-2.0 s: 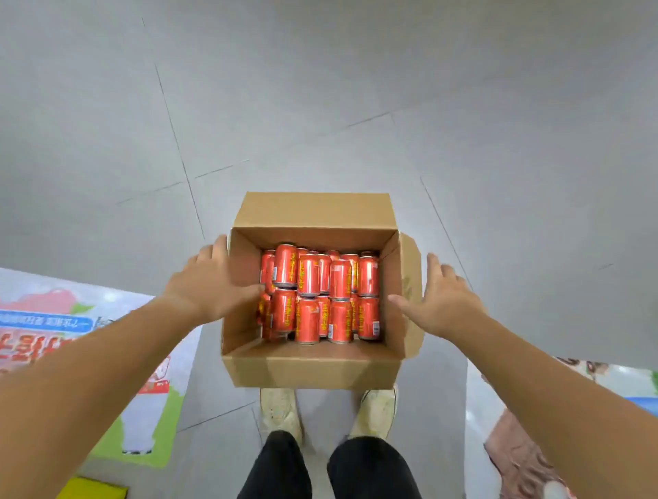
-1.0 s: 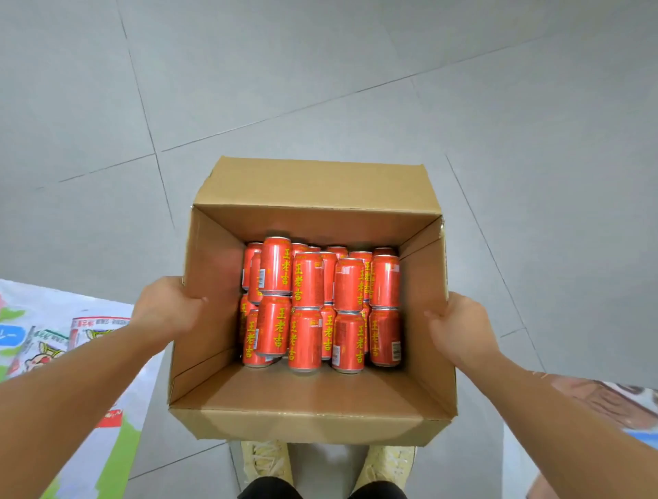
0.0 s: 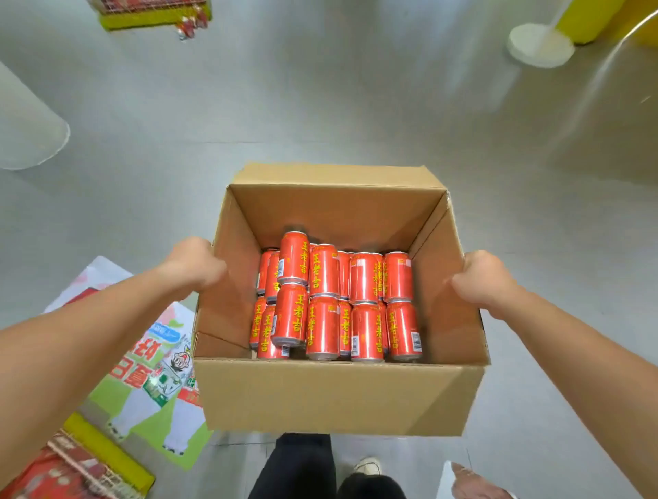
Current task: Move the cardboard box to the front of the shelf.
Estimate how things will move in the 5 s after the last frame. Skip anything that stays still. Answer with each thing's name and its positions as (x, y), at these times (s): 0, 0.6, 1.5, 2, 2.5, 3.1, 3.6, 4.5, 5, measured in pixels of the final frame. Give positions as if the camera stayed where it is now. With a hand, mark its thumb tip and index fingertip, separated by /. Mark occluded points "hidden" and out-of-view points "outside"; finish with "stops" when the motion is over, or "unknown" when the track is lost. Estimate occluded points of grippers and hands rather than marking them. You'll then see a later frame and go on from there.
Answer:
open cardboard box: (341, 298) (250, 122) outside outside outside outside outside outside (115, 6)
left hand: (217, 272)/(213, 273) (148, 119)/(134, 108) outside outside outside outside outside outside (84, 5)/(83, 6)
right hand: (452, 280)/(454, 284) (346, 104)/(349, 90) outside outside outside outside outside outside outside/(144, 3)

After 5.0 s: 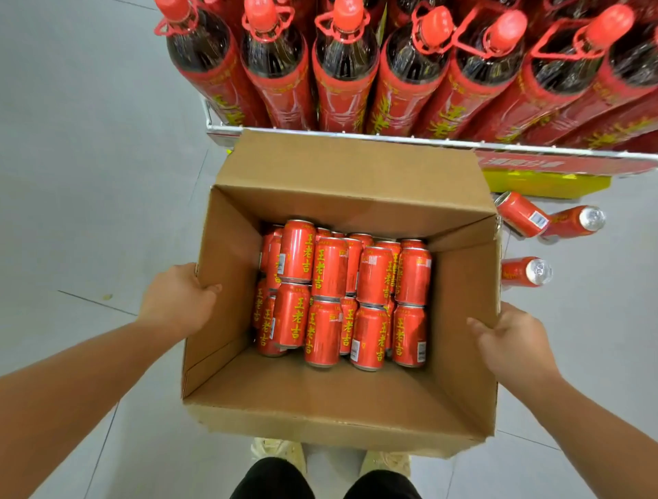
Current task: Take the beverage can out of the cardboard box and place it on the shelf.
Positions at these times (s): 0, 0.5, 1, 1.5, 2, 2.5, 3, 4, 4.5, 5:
red beverage can: (330, 268) (330, 268) (324, 255) (333, 245) hidden hidden hidden hidden hidden hidden
left hand: (217, 283)/(212, 292) (263, 271)/(228, 212) (310, 244)/(287, 228) (311, 234)/(295, 231) outside unknown
right hand: (470, 315)/(474, 314) (453, 311)/(485, 278) (324, 256)/(343, 249) (321, 248)/(344, 239) outside unknown

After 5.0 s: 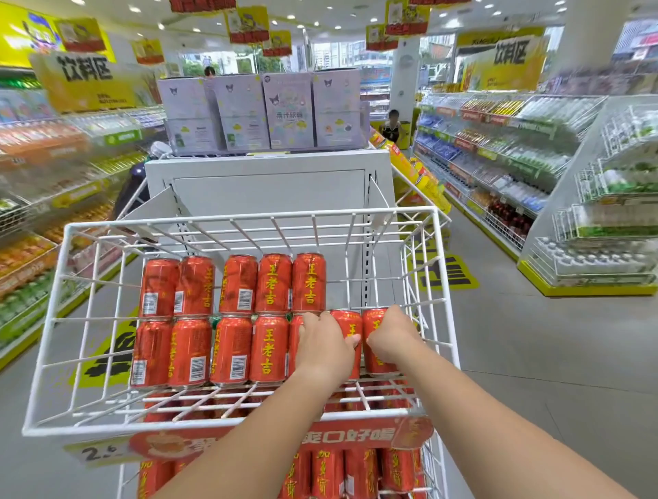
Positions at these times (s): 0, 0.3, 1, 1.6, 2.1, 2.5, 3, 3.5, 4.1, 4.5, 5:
left hand: (356, 329)/(331, 321) (356, 330)/(334, 311) (356, 369)/(336, 313) (355, 361)/(325, 303) (323, 370)/(295, 325) (227, 473)/(217, 376) outside outside outside outside outside
right hand: (372, 336)/(387, 321) (377, 338)/(393, 316) (373, 336)/(385, 320) (373, 337)/(388, 316) (350, 355)/(373, 333) (259, 444)/(308, 369) outside outside outside outside outside

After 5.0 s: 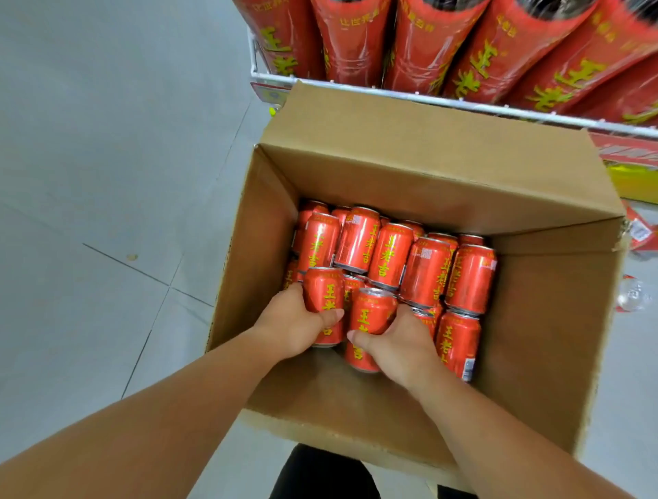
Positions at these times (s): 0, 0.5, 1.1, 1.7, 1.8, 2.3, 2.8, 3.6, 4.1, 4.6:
red beverage can: (324, 306) (402, 262) hidden hidden hidden hidden hidden hidden hidden hidden
red beverage can: (369, 329) (567, 278) hidden hidden hidden hidden hidden hidden hidden hidden
left hand: (342, 311)/(323, 287) (518, 283)/(382, 221) unknown
right hand: (347, 335)/(374, 310) (517, 298)/(550, 226) unknown

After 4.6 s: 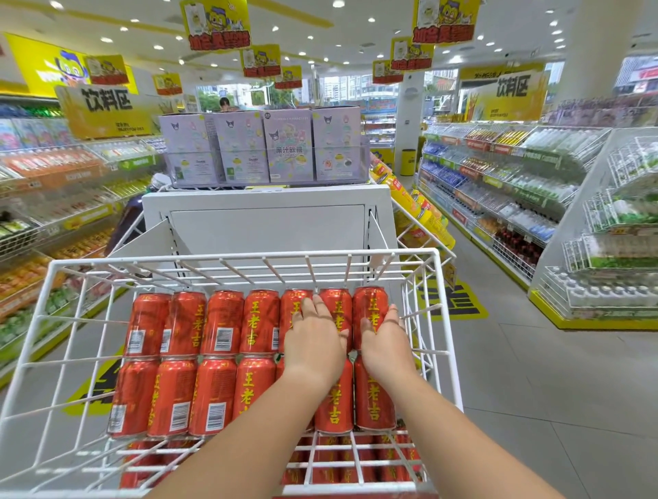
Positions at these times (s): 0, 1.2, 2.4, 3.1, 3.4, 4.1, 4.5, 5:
left hand: (346, 327)/(312, 291) outside/(113, 413) outside outside outside outside outside outside
right hand: (366, 317)/(395, 301) outside/(222, 424) outside outside outside outside outside outside

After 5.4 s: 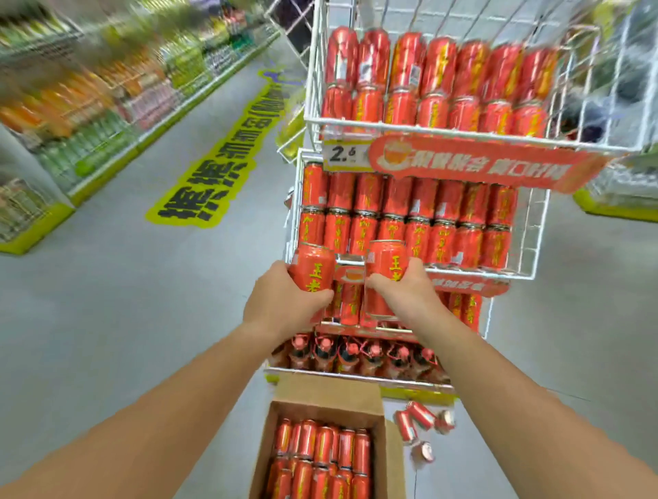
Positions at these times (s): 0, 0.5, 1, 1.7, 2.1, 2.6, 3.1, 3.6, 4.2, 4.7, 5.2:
red beverage can: (313, 276) (345, 104) (372, 52) (354, 105) (355, 103) (355, 103) (352, 101) (352, 101) (352, 101) hidden hidden
red beverage can: (386, 279) (447, 123) (438, 58) (392, 106) (392, 107) (391, 105) (391, 104) (391, 104) (391, 104) hidden hidden
left hand: (332, 290)/(306, 278) (374, 115)/(344, 115) (392, 60)/(375, 63) (369, 103)/(343, 93) (367, 112)/(349, 97) (370, 117)/(355, 103) (360, 111)/(347, 89) (355, 148)/(327, 108) (321, 297)/(303, 261) (309, 426)/(293, 395) (304, 467)/(293, 437)
right hand: (365, 276)/(387, 265) (417, 114)/(449, 114) (417, 51)/(438, 61) (370, 100)/(395, 109) (376, 109)/(399, 107) (377, 112)/(398, 100) (391, 107)/(414, 77) (379, 136)/(409, 82) (358, 309)/(379, 267) (344, 417)/(356, 382) (330, 470)/(344, 443)

